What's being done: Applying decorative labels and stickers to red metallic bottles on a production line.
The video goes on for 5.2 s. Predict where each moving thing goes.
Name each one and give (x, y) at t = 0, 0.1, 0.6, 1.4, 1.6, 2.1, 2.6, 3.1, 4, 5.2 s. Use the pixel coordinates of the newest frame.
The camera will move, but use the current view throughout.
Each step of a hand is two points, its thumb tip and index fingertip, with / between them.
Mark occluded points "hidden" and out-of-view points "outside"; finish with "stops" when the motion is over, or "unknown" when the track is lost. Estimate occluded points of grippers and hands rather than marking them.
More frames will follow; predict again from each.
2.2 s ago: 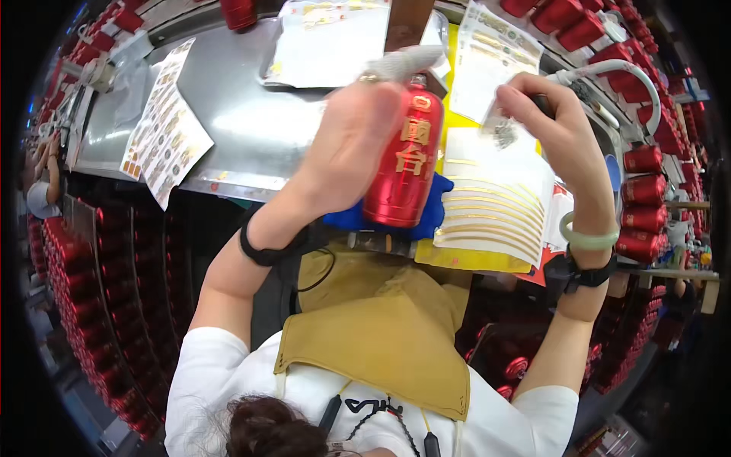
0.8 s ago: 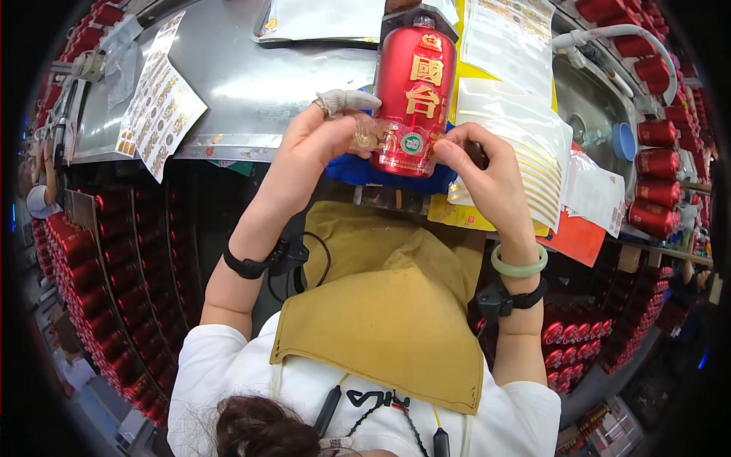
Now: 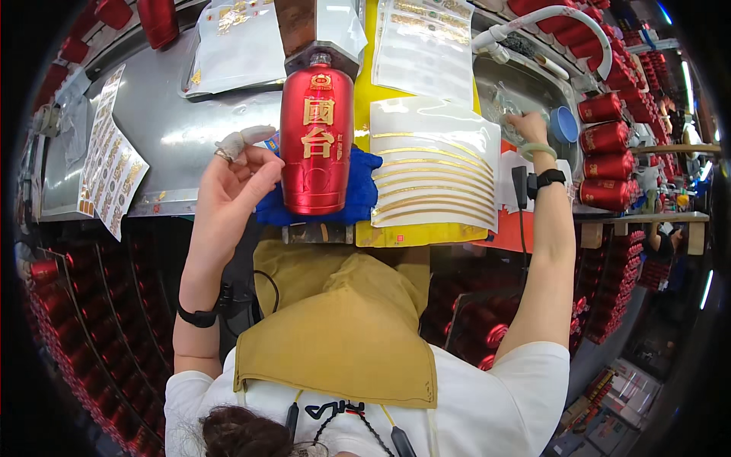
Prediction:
gold dragon decal with green emblem: (507, 110) (500, 110) (411, 140) (321, 178) (324, 176) stops
left hand: (271, 168)/(269, 135) (271, 158)/(269, 122) (397, 98)/(385, 93) (288, 172)/(287, 152) (278, 161)/(285, 150) (291, 172)/(287, 154) stops
right hand: (505, 110)/(516, 117) (506, 97)/(516, 105) (451, 92)/(456, 102) (357, 174)/(368, 177) (355, 172)/(364, 175) (354, 169)/(357, 176) stops

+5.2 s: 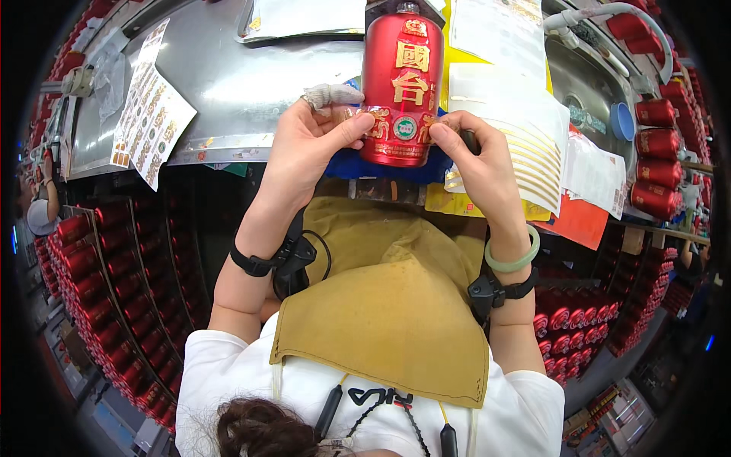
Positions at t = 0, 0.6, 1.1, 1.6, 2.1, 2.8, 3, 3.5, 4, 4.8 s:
dark green squeegee card: (469, 141) (457, 138) (443, 147) (471, 132) (459, 136) (450, 126) (482, 119) (455, 139) (437, 148) (411, 89)
left hand: (367, 117)/(361, 99) (368, 119)/(361, 98) (404, 189)/(370, 109) (388, 153)/(373, 92) (388, 156)/(373, 104) (406, 152)/(395, 90) (389, 154)/(363, 79) (411, 156)/(365, 64) (392, 160)/(362, 72) (386, 151)/(359, 82)
right hand: (432, 126)/(430, 133) (470, 123)/(468, 106) (389, 160)/(444, 83) (411, 143)/(443, 92) (407, 132)/(437, 91) (468, 117)/(471, 93) (486, 111)/(490, 95) (468, 122)/(462, 103) (443, 132)/(447, 113) (436, 117)/(423, 103)

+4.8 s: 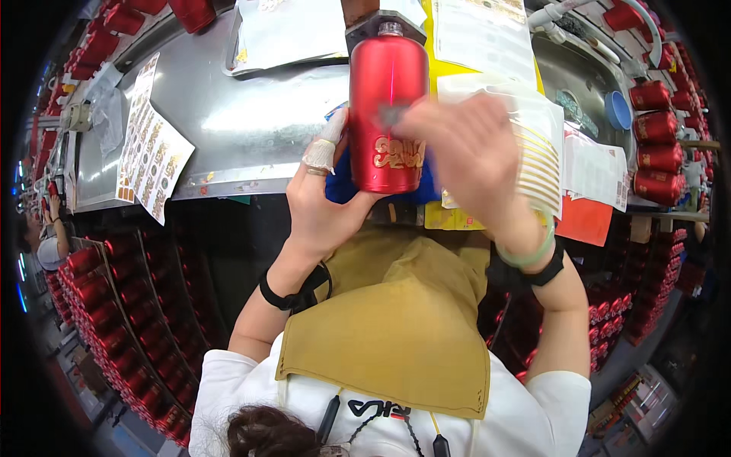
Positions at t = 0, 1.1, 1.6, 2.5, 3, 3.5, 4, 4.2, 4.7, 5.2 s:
gold dragon decal with green emblem: (399, 153) (389, 154) (391, 153) (363, 155) (375, 152) (376, 154) (378, 156) (384, 153) (379, 152) (388, 149)
dark green squeegee card: (394, 115) (458, 79) (466, 96) (371, 162) (418, 94) (364, 176) (417, 125) (437, 156) (472, 147) (495, 79)
left hand: (379, 175)/(344, 111) (370, 180)/(384, 173) (399, 182)/(418, 173) (390, 183)/(336, 113) (379, 176)/(335, 107) (390, 179)/(327, 101) (378, 185)/(364, 154) (367, 183)/(363, 167) (384, 180)/(375, 143) (385, 176)/(342, 110)
right hand: (422, 140)/(407, 129) (461, 85)/(469, 69) (474, 97)/(486, 80) (406, 169)/(398, 162) (428, 130)/(418, 122) (391, 170)/(379, 149) (415, 127)/(427, 96) (443, 141)/(454, 120) (483, 132)/(487, 122) (471, 90)/(482, 69)

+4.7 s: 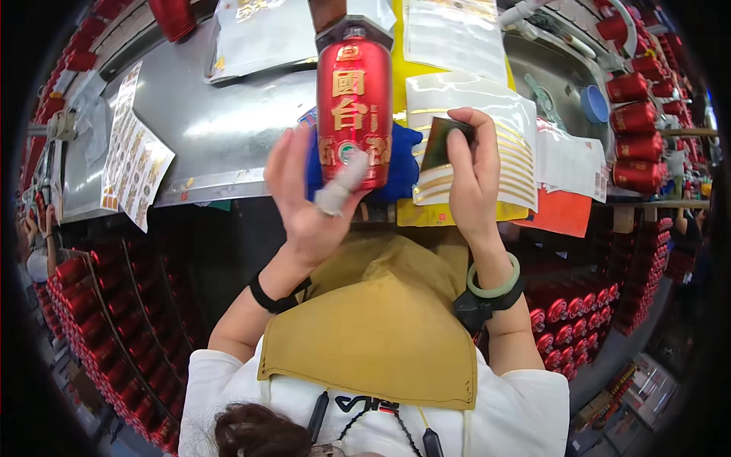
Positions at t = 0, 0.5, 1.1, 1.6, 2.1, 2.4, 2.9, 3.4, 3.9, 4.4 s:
gold dragon decal with green emblem: (349, 151) (359, 148) (360, 147) (361, 146) (361, 147) (362, 147) (362, 147) (362, 148) (367, 147) (349, 149)
dark green squeegee card: (442, 143) (468, 78) (465, 158) (423, 191) (425, 192) (426, 192) (428, 193) (442, 189) (453, 192) (451, 188)
thin gold strip decal: hidden (444, 95) (407, 140) (364, 183) (365, 184) (365, 183) stops
left hand: (357, 179)/(344, 142) (357, 175)/(313, 111) (354, 180)/(322, 116) (342, 177)/(317, 123) (346, 180)/(317, 125) (343, 178)/(317, 126) (343, 191)/(338, 168) (340, 180)/(337, 176) (336, 178)/(328, 167) (340, 180)/(331, 169)
right hand: (452, 128)/(456, 118) (444, 90)/(454, 68) (422, 146)/(425, 142) (381, 185)/(393, 185) unknown

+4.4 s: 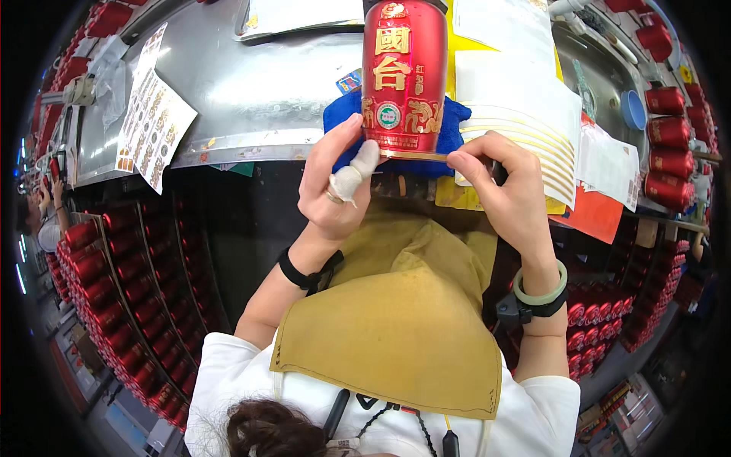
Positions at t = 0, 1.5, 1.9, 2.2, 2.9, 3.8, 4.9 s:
gold dragon decal with green emblem: (393, 117) (401, 116) (393, 116) (405, 115) (398, 115) (385, 107) (432, 116)
dark green squeegee card: (497, 171) (527, 186) (526, 182) (515, 176) (504, 171) (493, 167) (486, 163)
thin gold strip decal: (413, 155) (429, 158) (430, 157) (437, 155) (422, 155) (426, 155) (416, 155)
left hand: (379, 150)/(372, 135) (385, 149)/(385, 138) (377, 148)/(374, 134) (394, 150)/(405, 145) (391, 148)/(396, 142) (398, 150)/(407, 141) (391, 150)/(398, 138)
right hand: (453, 160)/(462, 160) (486, 171)/(493, 174) (485, 170)/(491, 176) (475, 162)/(481, 165) (464, 159)/(471, 163) (450, 157)/(459, 158) (445, 151)/(457, 154)

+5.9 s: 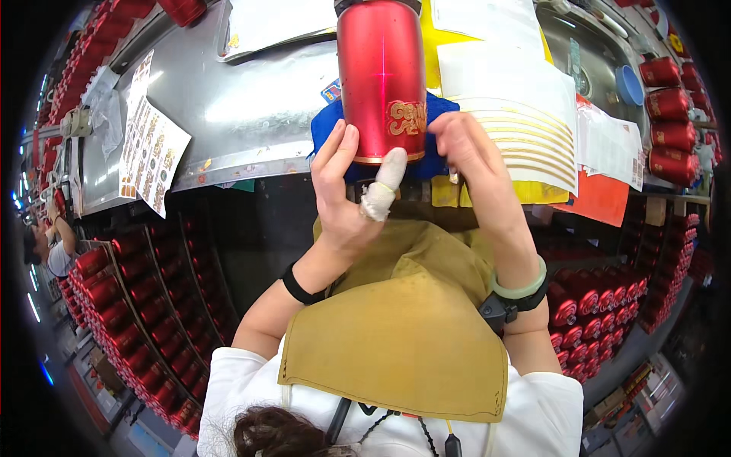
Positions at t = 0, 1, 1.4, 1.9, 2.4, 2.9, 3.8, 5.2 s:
red metallic bottle: (383, 80) (383, 81) (373, 85) (366, 91) (386, 85) stops
dark green squeegee card: (499, 143) (555, 127) hidden hidden hidden (432, 56) (445, 46) (411, 152)
thin gold strip decal: (377, 160) (384, 161) (379, 164) (374, 172) (390, 167) (391, 166) (387, 166) (370, 165)
small gold square-seal text decal: hidden (653, 180) (626, 136) (600, 97) (526, 21) (359, 43) (367, 54) (354, 48)
left hand: (393, 164)/(362, 135) (370, 150)/(363, 93) (365, 157)/(355, 100) (360, 163)/(349, 108) (396, 160)/(344, 84) (397, 97)/(341, 42) (368, 67)/(356, 42) (375, 74)/(355, 35)
right hand: (439, 131)/(432, 137) (569, 114)/(560, 101) (627, 146)/(621, 131) (594, 97)/(597, 98) (534, 35)/(540, 31) (407, 54)/(411, 39) (389, 38)/(426, 27) (416, 132)/(412, 104)

